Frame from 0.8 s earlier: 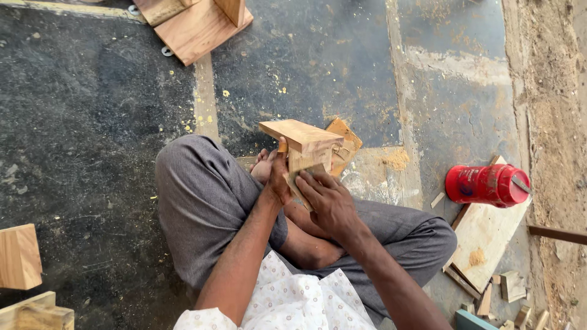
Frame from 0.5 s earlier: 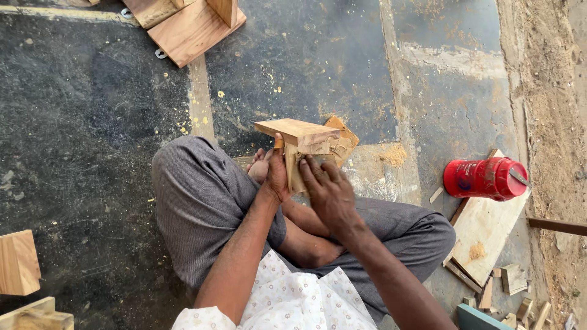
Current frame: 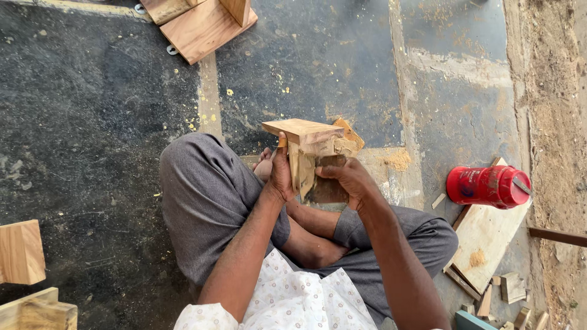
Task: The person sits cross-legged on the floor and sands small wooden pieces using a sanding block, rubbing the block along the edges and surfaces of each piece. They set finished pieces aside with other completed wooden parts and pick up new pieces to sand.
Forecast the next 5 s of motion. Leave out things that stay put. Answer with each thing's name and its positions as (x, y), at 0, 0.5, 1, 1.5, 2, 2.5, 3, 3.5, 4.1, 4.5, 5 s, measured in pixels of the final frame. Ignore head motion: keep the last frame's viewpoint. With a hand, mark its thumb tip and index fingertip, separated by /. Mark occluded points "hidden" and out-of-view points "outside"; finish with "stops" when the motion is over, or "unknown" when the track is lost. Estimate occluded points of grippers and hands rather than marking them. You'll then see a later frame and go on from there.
small wooden shelf piece: (305, 145) (304, 144) (308, 147) (306, 147) (306, 150) (306, 152) (306, 153) (307, 159) (299, 128) (303, 136) (304, 138)
flat putty scraper / sanding pad: (323, 182) (304, 160) (315, 172) (304, 176) (307, 179) (355, 168) (349, 129) (375, 121) (340, 129) (339, 155) (330, 162)
left hand: (279, 133)/(310, 132) (282, 133)/(314, 136) (283, 134)/(313, 136) (283, 132)/(316, 133) (282, 130)/(319, 135) (273, 126)/(319, 130) (275, 124)/(321, 128) (285, 125)/(318, 133) (278, 132)/(291, 132) (278, 132)/(287, 130) (282, 138)/(289, 138)
right hand: (322, 170)/(320, 165) (318, 176)/(306, 161) (316, 181)/(306, 162) (320, 184)/(305, 168) (316, 195)/(305, 180) (363, 177)/(361, 166) (354, 144)/(349, 131) (382, 135)/(362, 124) (361, 140)/(341, 128) (352, 165)/(340, 153) (345, 172)/(333, 158)

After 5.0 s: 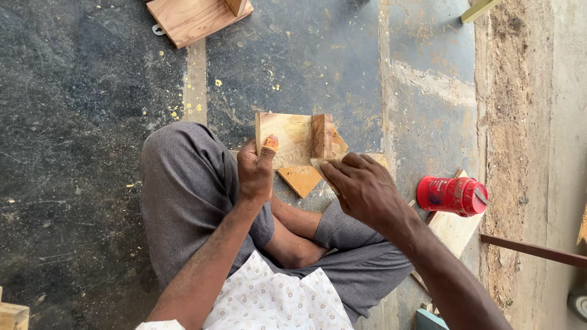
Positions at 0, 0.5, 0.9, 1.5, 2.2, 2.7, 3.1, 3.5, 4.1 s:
small wooden shelf piece: (294, 139) (287, 141) (284, 142) (288, 142) (292, 143) (294, 146) (291, 142) (305, 143) (269, 135)
flat putty scraper / sanding pad: (319, 165) (351, 150) (329, 163) (340, 152) (329, 147) (334, 132) (332, 184) (365, 170) (310, 178)
left hand: (272, 137)/(279, 139) (265, 140)/(271, 137) (259, 143)/(265, 139) (267, 142)/(272, 141) (271, 142)/(276, 143) (273, 144)/(278, 143) (269, 141)/(275, 139) (293, 137)/(289, 139) (305, 153)/(292, 137)
right hand: (334, 176)/(323, 161) (358, 158)/(351, 150) (338, 171)/(331, 167) (349, 163)/(342, 150) (339, 160)/(328, 145) (345, 144)/(333, 131) (349, 194)/(333, 178) (374, 177)/(371, 167) (316, 188)/(312, 173)

